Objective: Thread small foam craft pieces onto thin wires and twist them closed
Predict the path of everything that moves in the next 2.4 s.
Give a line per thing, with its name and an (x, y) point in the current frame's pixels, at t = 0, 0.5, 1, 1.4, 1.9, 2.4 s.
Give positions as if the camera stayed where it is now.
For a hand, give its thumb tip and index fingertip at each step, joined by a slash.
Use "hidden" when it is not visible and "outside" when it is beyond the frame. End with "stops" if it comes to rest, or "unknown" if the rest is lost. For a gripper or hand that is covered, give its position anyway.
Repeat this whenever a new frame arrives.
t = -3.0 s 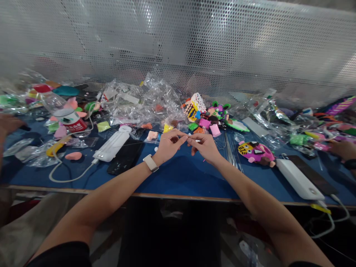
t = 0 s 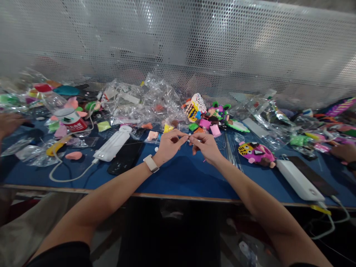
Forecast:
small white foam piece: (189, 136) (189, 137) (189, 137) (190, 139) (197, 136) (197, 135)
left hand: (189, 136)/(189, 138) (189, 136)/(190, 137) (189, 137)/(190, 138) (189, 139)/(190, 141) (195, 170)/(194, 173) (170, 165)/(169, 164)
right hand: (189, 138)/(189, 141) (189, 137)/(189, 141) (189, 137)/(188, 141) (192, 136)/(191, 138) (198, 134)/(200, 140) (195, 131)/(198, 137)

